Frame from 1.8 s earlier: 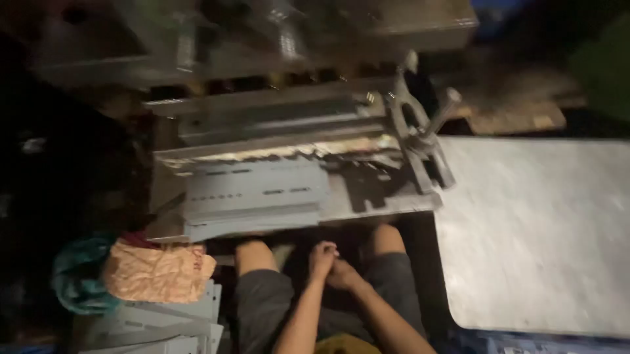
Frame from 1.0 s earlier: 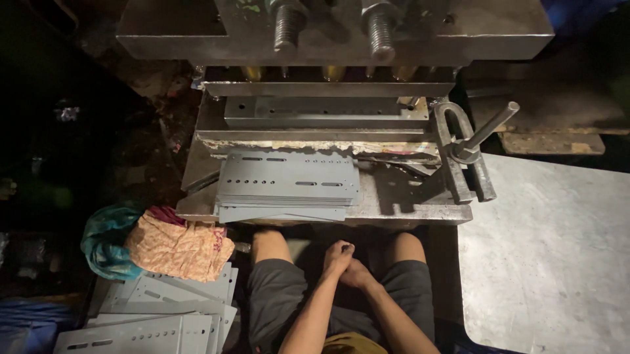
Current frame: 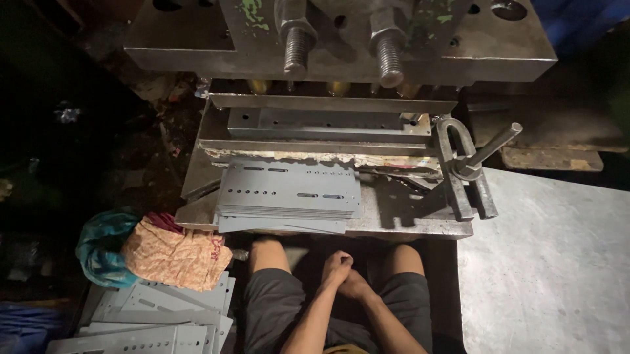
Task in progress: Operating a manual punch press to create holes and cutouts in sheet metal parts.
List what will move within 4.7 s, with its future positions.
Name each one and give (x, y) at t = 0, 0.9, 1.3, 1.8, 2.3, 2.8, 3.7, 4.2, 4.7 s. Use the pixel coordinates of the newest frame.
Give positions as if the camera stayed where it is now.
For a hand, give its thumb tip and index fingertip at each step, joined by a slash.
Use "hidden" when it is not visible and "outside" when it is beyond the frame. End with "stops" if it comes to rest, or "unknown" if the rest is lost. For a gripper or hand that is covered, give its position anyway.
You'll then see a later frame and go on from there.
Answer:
left hand: (351, 258)/(349, 256) (352, 258)/(350, 256) (352, 258)/(350, 256) (352, 256)/(350, 254) (349, 254)/(347, 251) (363, 259)/(358, 254) (361, 265)/(357, 260) stops
right hand: (333, 283)/(332, 275) (332, 282)/(332, 274) (334, 283)/(335, 276) (334, 281)/(333, 273) (344, 277)/(345, 268) (346, 212)/(355, 199) (354, 217)/(357, 192) (340, 228)/(339, 199) (343, 222)/(344, 194)

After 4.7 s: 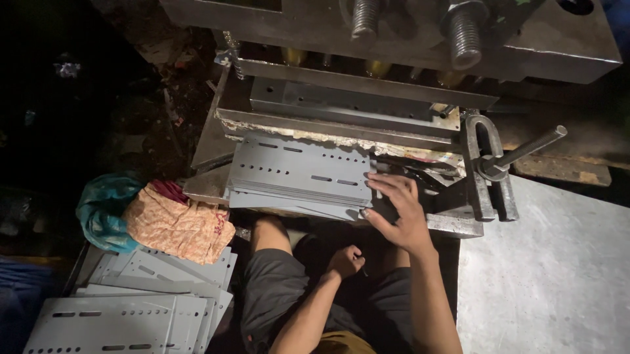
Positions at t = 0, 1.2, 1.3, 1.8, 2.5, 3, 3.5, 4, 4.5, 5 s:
perforated gray metal sheet: (301, 167) (301, 167) (301, 167) (301, 167) (301, 169) (265, 136) (349, 113) (357, 117) stops
perforated gray metal sheet: hidden hidden hidden hidden hidden (313, 172) (313, 172) (315, 174) (321, 174) (264, 192)
left hand: (363, 258)/(358, 252) (365, 259)/(360, 254) (364, 258)/(359, 253) (365, 261)/(360, 253) (319, 206)/(314, 170) (244, 171)/(242, 184) (340, 116)/(348, 134) (316, 199)/(325, 178) (274, 195)/(280, 181) (237, 224)/(243, 213)
right hand: (366, 214)/(371, 185) (364, 223)/(372, 183) (364, 219)/(372, 183) (364, 219)/(375, 173) (366, 208)/(388, 162) (369, 211)/(388, 164) (369, 206)/(387, 164) (370, 208)/(386, 169) (385, 196)/(396, 172) (381, 122)/(364, 130)

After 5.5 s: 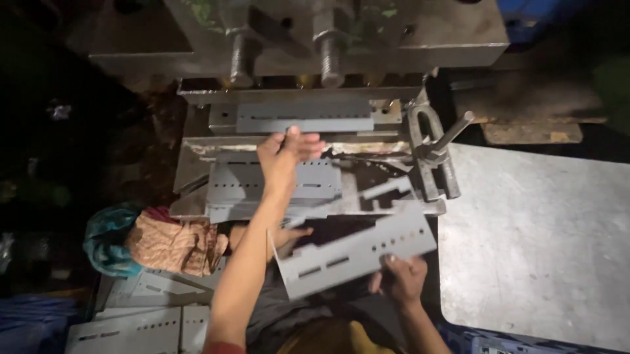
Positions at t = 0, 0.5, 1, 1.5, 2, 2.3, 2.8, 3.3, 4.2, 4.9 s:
perforated gray metal sheet: (352, 241) (349, 251) (253, 177) (304, 122) (304, 122) (325, 152) (507, 236) (477, 253) stops
perforated gray metal sheet: (305, 116) (307, 123) (326, 158) (349, 267) (332, 241) (273, 192) (306, 122) (306, 122) (453, 210) (486, 242)
perforated gray metal sheet: (274, 179) (274, 179) (274, 179) (274, 179) (274, 179) (274, 179) (274, 179) (279, 176) (310, 116) (310, 127)
left hand: (297, 124)/(309, 133) (317, 245)/(344, 223) (239, 204)/(231, 176) (327, 173)/(339, 178) (298, 245)/(315, 217) (251, 214)/(251, 184) (311, 191)/(311, 170) (269, 185)/(284, 160) (299, 127)/(310, 134) (291, 193)/(299, 164)
right hand: (394, 262)/(383, 265) (378, 215)/(371, 214) (363, 164)/(355, 176) (401, 257)/(391, 263) (346, 168)/(336, 166) (388, 160)/(380, 170) (537, 287)/(512, 284) (437, 242)/(422, 236) (483, 259)/(474, 262) (400, 250)/(393, 247)

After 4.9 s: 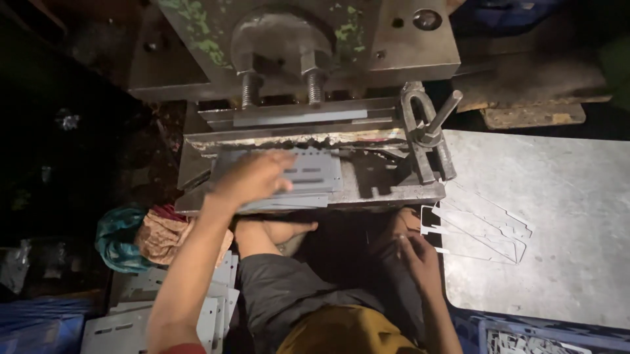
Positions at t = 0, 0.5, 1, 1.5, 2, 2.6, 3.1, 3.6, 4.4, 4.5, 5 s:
perforated gray metal sheet: (300, 118) (300, 118) (356, 230) (372, 228) (377, 226) (354, 251) (329, 244) (254, 186) (282, 152) (274, 165) (269, 184)
perforated gray metal sheet: (276, 172) (211, 203) (314, 124) (266, 191) (305, 118) (301, 116) (301, 116) (304, 123) (353, 241) stops
left hand: (288, 185)/(295, 157) (203, 231)/(204, 226) (289, 132)/(297, 135) (244, 222)/(247, 219) (293, 137)/(307, 143) (328, 205)/(353, 208) (300, 242)/(318, 220) (239, 203)/(238, 179) (263, 177)/(277, 166) (263, 179)/(271, 164) (258, 185)/(273, 180)
right hand: (401, 238)/(394, 236) (338, 126)/(323, 128) (402, 239)/(390, 257) (416, 245)/(405, 260) (419, 249)/(406, 262) (401, 252)/(387, 253) (366, 194)/(358, 198) (346, 126)/(340, 141) (405, 250)/(399, 252) stops

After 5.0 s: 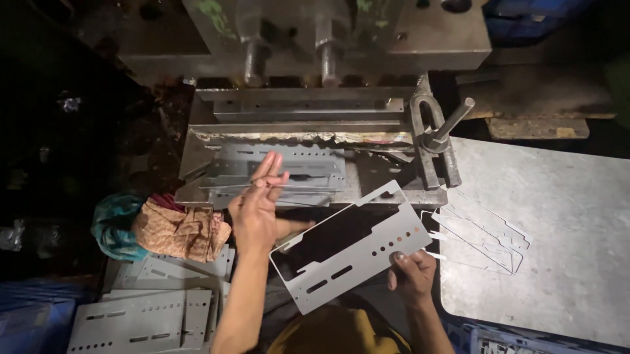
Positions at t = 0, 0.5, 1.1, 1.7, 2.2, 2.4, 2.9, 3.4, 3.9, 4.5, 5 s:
perforated gray metal sheet: (274, 183) (275, 179) (269, 158) (299, 118) (299, 118) (299, 118) (313, 141) (511, 256) (463, 229) hidden hidden
perforated gray metal sheet: (350, 248) (360, 248) (360, 255) (352, 256) (352, 256) (316, 238) (240, 185) (312, 115) stops
perforated gray metal sheet: (280, 167) (280, 167) (280, 167) (280, 167) (280, 167) (280, 167) (280, 167) (280, 167) (291, 177) (300, 176) (251, 151)
left hand: (261, 183)/(277, 179) (254, 165)/(274, 161) (250, 177)/(268, 161) (308, 123)/(322, 139) (326, 256)/(353, 233) (300, 254)/(314, 222) (242, 209)/(229, 182) (308, 140)/(315, 136) (291, 199)/(298, 166) (286, 198)/(294, 172) (216, 189)/(211, 171)
right hand: (403, 258)/(394, 260) (408, 265)/(401, 270) (409, 266)/(404, 273) (401, 264)/(395, 273) (392, 218)/(387, 228) (377, 200)/(373, 200) (359, 144)/(351, 156) (544, 297)/(525, 300) (386, 250)/(380, 249) (438, 239)/(455, 212) (454, 239)/(484, 229)

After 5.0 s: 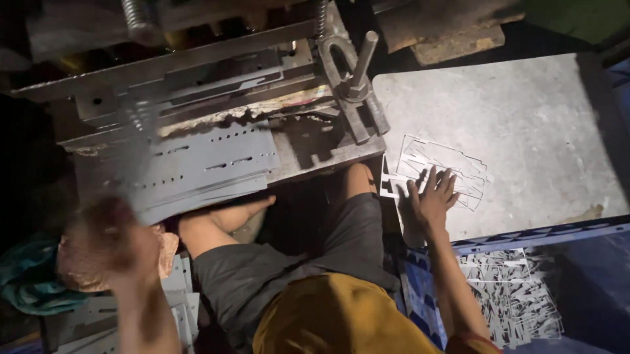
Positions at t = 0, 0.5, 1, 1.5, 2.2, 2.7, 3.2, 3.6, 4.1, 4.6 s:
perforated gray metal sheet: (205, 85) (208, 92) (408, 184) hidden hidden hidden hidden hidden hidden hidden
perforated gray metal sheet: (133, 152) (155, 203) (213, 90) (212, 89) (212, 89) (309, 212) (301, 229) (185, 184) (214, 86) (214, 86)
perforated gray metal sheet: (205, 162) (205, 162) (205, 162) (207, 160) (193, 227) (216, 82) (216, 94) (217, 92) (297, 221) (280, 219)
left hand: (131, 200)/(116, 181) (159, 238)/(158, 225) (215, 101)/(234, 105) (236, 165)/(239, 138) (183, 253)/(191, 244) (207, 99)/(231, 111) (264, 206)/(280, 166) (174, 210)/(171, 179) (226, 112)/(247, 119) (250, 228)/(273, 198)
right hand: (410, 184)/(435, 167) (274, 79)/(256, 91) (466, 221)/(447, 233) (402, 206)/(391, 206) (254, 92)/(246, 95) (363, 216)/(356, 217) (346, 191)/(337, 196) (264, 78)/(254, 95) (358, 211)/(346, 220) (294, 154)/(295, 162)

